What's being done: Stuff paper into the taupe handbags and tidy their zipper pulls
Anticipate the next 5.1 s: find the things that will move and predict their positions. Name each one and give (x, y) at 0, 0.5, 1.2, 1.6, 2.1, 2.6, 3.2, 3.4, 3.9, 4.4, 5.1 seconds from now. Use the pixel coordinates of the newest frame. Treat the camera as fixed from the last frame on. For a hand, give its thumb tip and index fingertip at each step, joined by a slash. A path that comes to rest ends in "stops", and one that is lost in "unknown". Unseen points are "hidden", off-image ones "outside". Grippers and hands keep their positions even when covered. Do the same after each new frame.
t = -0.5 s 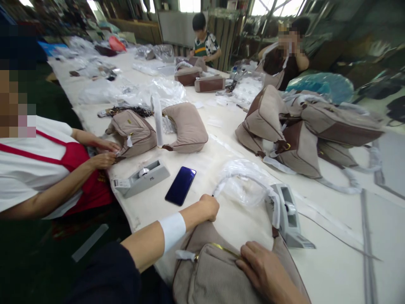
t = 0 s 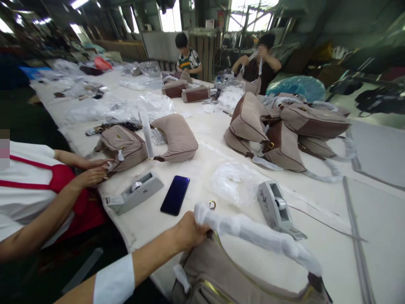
taupe handbag with wrapped handle: (230, 262) (222, 251) (219, 234) (217, 255) (219, 264) (217, 265) (219, 267) (220, 267) (221, 267) (214, 265) (214, 260)
small white paper strip: hidden hidden (239, 182) (215, 242) (208, 241) (202, 245) (204, 247) (204, 248) (207, 252) (202, 222) (202, 217)

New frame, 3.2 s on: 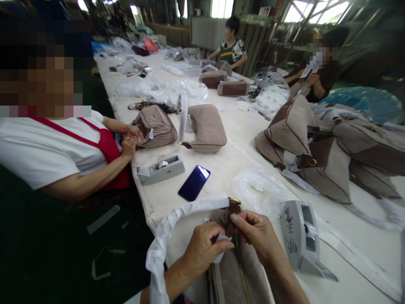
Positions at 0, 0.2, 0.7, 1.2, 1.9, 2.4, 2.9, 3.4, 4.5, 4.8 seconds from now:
taupe handbag with wrapped handle: (234, 272) (235, 272) (236, 272) (230, 268) (232, 263) (234, 253) (235, 248) (238, 250) (243, 253) (245, 250)
small white paper strip: (221, 246) (221, 247) (225, 252) (226, 221) (227, 217) (221, 215) (222, 215) (224, 215) (229, 218) (225, 217)
left hand: (234, 244)/(230, 240) (235, 245)/(229, 243) (239, 243)/(226, 245) (230, 211)/(231, 219) (230, 215)/(233, 223) (227, 215)/(229, 209) (225, 215)/(228, 212) (227, 219)/(232, 217) (233, 219)/(226, 225) (227, 220)/(222, 225)
right hand: (231, 214)/(238, 230) (232, 214)/(238, 230) (232, 218)/(236, 232) (231, 227)/(232, 227) (233, 228)/(230, 222) (234, 215)/(232, 219) (233, 212)/(232, 220) (238, 216)/(231, 213) (238, 218)/(234, 213) (345, 260)/(338, 251)

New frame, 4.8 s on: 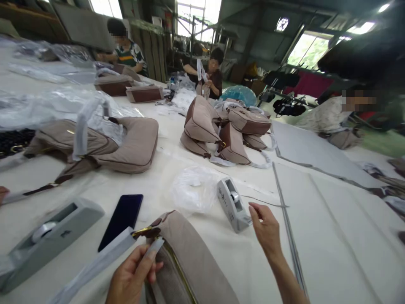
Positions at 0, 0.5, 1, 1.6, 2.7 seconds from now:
taupe handbag with wrapped handle: (184, 266) (185, 263) (187, 265) (170, 285) (148, 281)
small white paper strip: (155, 247) (157, 244) (160, 244) (155, 252) (154, 277)
left hand: (155, 251)/(155, 258) (160, 248)/(158, 253) (160, 249)/(160, 253) (160, 249)/(161, 260) (159, 271)/(163, 275)
right hand: (248, 209)/(246, 205) (253, 216)/(252, 220) (251, 236)/(254, 243) (157, 252)/(170, 258) (160, 251)/(160, 263)

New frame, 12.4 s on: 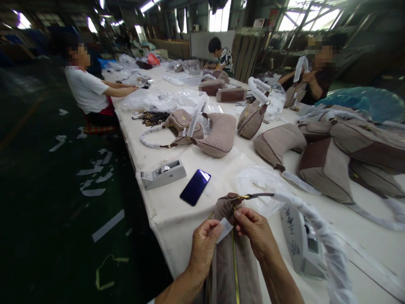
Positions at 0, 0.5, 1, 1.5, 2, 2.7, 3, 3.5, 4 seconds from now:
taupe handbag with wrapped handle: (232, 260) (233, 257) (231, 252) (231, 245) (232, 243) (233, 242) (234, 240) (234, 238) (239, 247)
small white paper strip: (223, 229) (228, 223) (220, 202) (220, 214) (220, 212) (218, 212) (221, 215) stops
left hand: (223, 224)/(224, 226) (229, 215)/(227, 213) (224, 211)/(227, 213) (224, 212)/(227, 219) (222, 212)/(226, 213) (219, 213)/(223, 212) (222, 217)/(228, 218) (218, 207)/(222, 208) (228, 213)/(224, 217)
right hand: (234, 212)/(235, 218) (235, 214)/(234, 215) (234, 210)/(222, 204) (234, 210)/(226, 212) (232, 211)/(230, 215) (231, 207)/(230, 214) (235, 213)/(228, 209) (230, 213)/(224, 209) (240, 216)/(235, 208)

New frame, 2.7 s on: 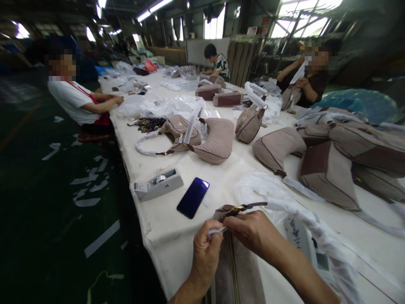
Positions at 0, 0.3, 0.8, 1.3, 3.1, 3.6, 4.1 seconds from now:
taupe handbag with wrapped handle: (235, 269) (237, 267) (236, 264) (242, 275) (237, 272) (229, 270) (225, 270)
small white paper strip: (217, 231) (221, 234) (220, 233) (223, 232) (219, 235) (217, 237) (221, 240)
left hand: (218, 232)/(224, 231) (222, 236)/(229, 237) (217, 226)/(222, 226) (228, 232)/(224, 235) (225, 234)/(223, 243) (222, 236)/(222, 242) (223, 240)/(223, 250)
right hand: (232, 225)/(231, 233) (236, 233)/(229, 228) (231, 232)/(224, 227) (242, 235)/(237, 226) unknown

